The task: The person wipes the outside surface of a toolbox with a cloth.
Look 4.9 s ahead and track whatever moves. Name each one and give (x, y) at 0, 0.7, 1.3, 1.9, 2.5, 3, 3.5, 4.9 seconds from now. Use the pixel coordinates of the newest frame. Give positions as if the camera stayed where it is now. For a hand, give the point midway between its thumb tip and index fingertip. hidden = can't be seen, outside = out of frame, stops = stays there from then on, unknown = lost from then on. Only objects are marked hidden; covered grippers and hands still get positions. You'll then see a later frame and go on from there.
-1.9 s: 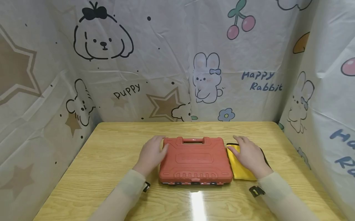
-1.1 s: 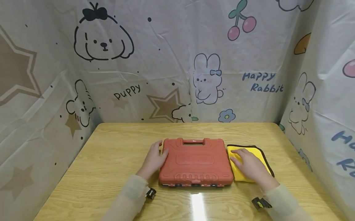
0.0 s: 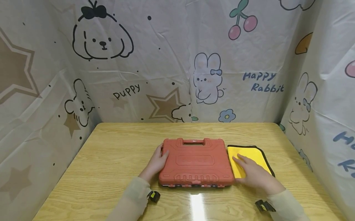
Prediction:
yellow cloth with black trim: (250, 163) (251, 162) (250, 161) (250, 161) (250, 159) (245, 157) (243, 151) (184, 131)
right hand: (226, 167) (229, 165) (228, 162) (229, 162) (229, 159) (235, 152) (237, 139) (180, 130)

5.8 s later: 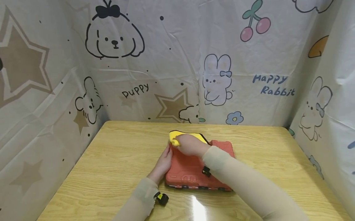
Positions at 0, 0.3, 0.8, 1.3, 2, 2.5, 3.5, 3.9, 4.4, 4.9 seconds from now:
yellow cloth with black trim: (187, 139) (188, 141) (188, 145) (189, 152) (191, 165) (193, 171) (191, 171) (191, 172) (194, 164) (194, 152)
right hand: (172, 145) (171, 145) (171, 151) (172, 159) (173, 175) (177, 182) (172, 181) (174, 180) (178, 171) (178, 156)

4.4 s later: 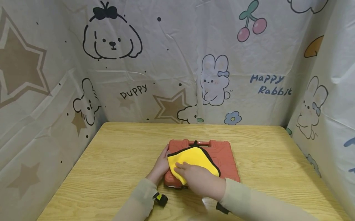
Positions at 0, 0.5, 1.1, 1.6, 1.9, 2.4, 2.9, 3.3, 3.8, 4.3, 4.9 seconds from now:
yellow cloth with black trim: (193, 165) (193, 152) (191, 142) (190, 138) (190, 139) (194, 142) (197, 150) (198, 159) (200, 169) (203, 175) (203, 174)
right hand: (177, 172) (176, 157) (176, 146) (176, 141) (176, 141) (179, 145) (182, 155) (184, 168) (188, 178) (190, 186) (191, 184)

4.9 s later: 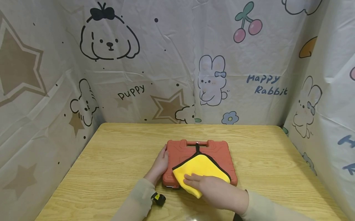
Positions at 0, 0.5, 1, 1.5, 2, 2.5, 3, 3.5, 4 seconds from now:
yellow cloth with black trim: (201, 174) (203, 165) (204, 156) (203, 149) (204, 146) (205, 144) (205, 144) (206, 147) (208, 154)
right hand: (189, 184) (190, 174) (190, 163) (189, 154) (190, 150) (191, 147) (191, 146) (192, 150) (194, 161)

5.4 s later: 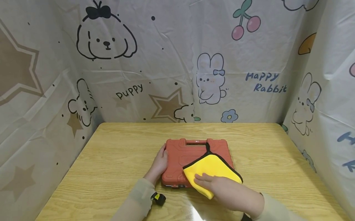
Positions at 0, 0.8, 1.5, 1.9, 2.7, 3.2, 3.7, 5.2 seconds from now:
yellow cloth with black trim: (211, 174) (213, 163) (214, 149) (214, 144) (216, 138) (217, 139) (219, 146) (222, 177)
right hand: (199, 185) (201, 171) (202, 153) (201, 148) (202, 139) (203, 139) (205, 149) (212, 183)

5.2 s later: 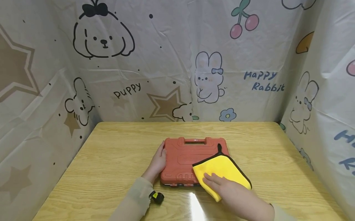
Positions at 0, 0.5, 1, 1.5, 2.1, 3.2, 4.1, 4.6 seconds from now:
yellow cloth with black trim: (221, 176) (221, 175) (222, 162) (223, 147) (220, 136) (222, 138) (228, 156) (230, 164)
right hand: (210, 182) (211, 182) (212, 168) (212, 151) (211, 138) (212, 140) (217, 161) (220, 169)

